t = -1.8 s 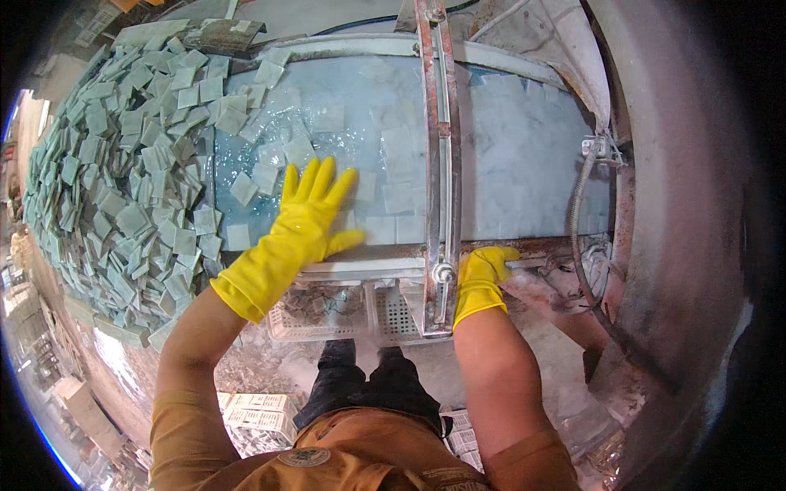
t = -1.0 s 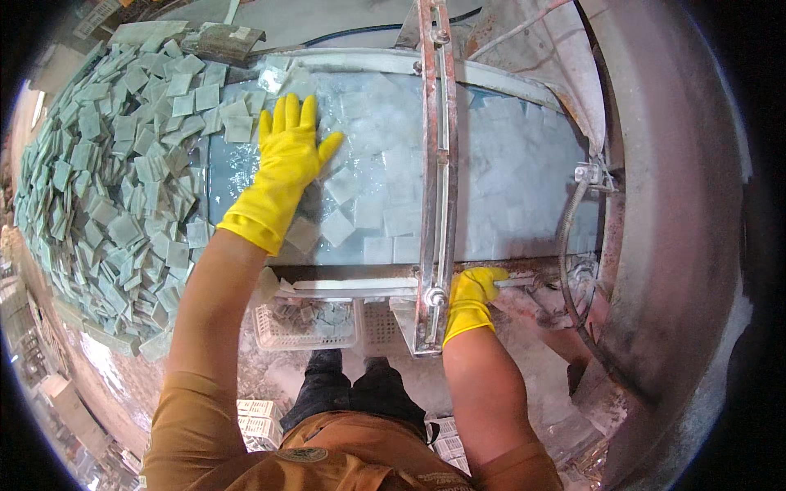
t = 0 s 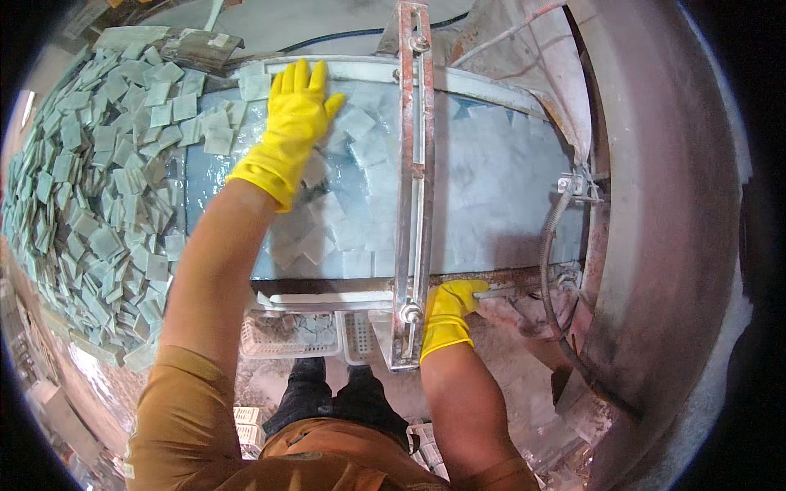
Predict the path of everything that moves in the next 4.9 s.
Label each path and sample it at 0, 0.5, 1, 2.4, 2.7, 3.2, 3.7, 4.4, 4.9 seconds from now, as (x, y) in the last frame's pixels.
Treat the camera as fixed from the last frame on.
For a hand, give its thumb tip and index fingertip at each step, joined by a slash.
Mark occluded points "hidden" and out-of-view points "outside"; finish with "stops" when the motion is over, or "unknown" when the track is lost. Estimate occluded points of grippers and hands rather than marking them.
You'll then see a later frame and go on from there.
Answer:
left hand: (338, 97)/(321, 60) (272, 125)/(263, 86) (294, 156)/(284, 112) (263, 138)/(228, 104) (280, 147)/(256, 105) (284, 164)/(257, 124) (307, 161)/(297, 113) (293, 135)/(285, 89) (279, 127)/(266, 86)

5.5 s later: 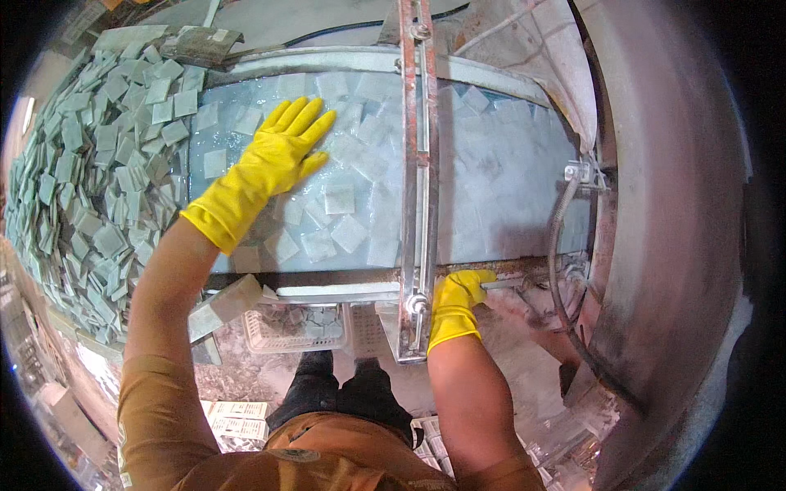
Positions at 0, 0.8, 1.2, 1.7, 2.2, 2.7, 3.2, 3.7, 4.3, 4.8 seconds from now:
left hand: (323, 156)/(332, 112) (365, 230)/(374, 175) (359, 150)/(330, 103) (373, 229)/(360, 170) (291, 202)/(262, 159) (345, 154)/(327, 114) (343, 154)/(323, 113) (328, 222)/(301, 173) (331, 236)/(289, 200) (186, 151)/(158, 120)

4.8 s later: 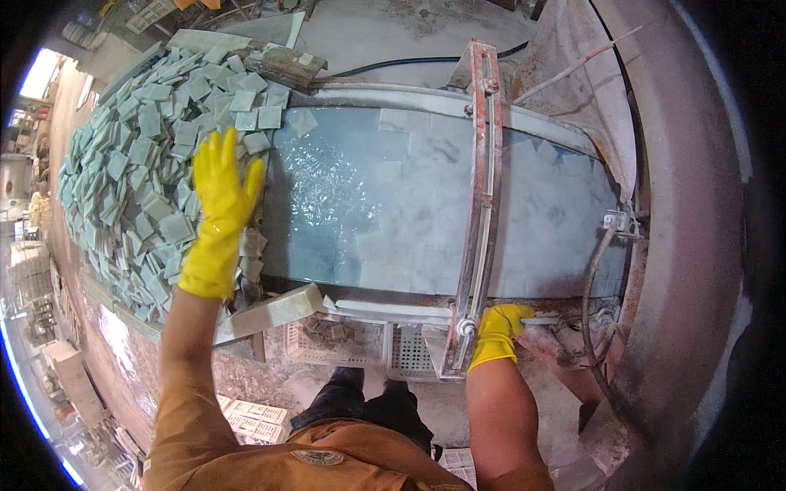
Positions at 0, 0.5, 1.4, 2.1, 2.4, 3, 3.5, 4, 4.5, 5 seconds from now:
pale green square tile: hidden hidden (336, 168) (350, 170) (378, 181) (402, 207) stops
bunch of pale green square tiles: (246, 110) (260, 126) (274, 153) (298, 191) (318, 184) (318, 166) (319, 151) (324, 159) (306, 159) (302, 135)
left hand: (262, 164)/(239, 131) (282, 123)/(257, 99) (301, 149)/(288, 115) (341, 204)/(337, 162) (354, 194)/(356, 155) (352, 191)/(348, 148) (359, 163)/(350, 124) (362, 173)/(355, 130) (343, 170)/(340, 131) (334, 144)/(313, 108)
right hand: (520, 310)/(514, 316) (531, 311)/(522, 314) (514, 334)/(519, 323) (499, 309)/(515, 303) (497, 310)/(513, 303) (507, 295)/(520, 302) (529, 302)/(525, 309) stops

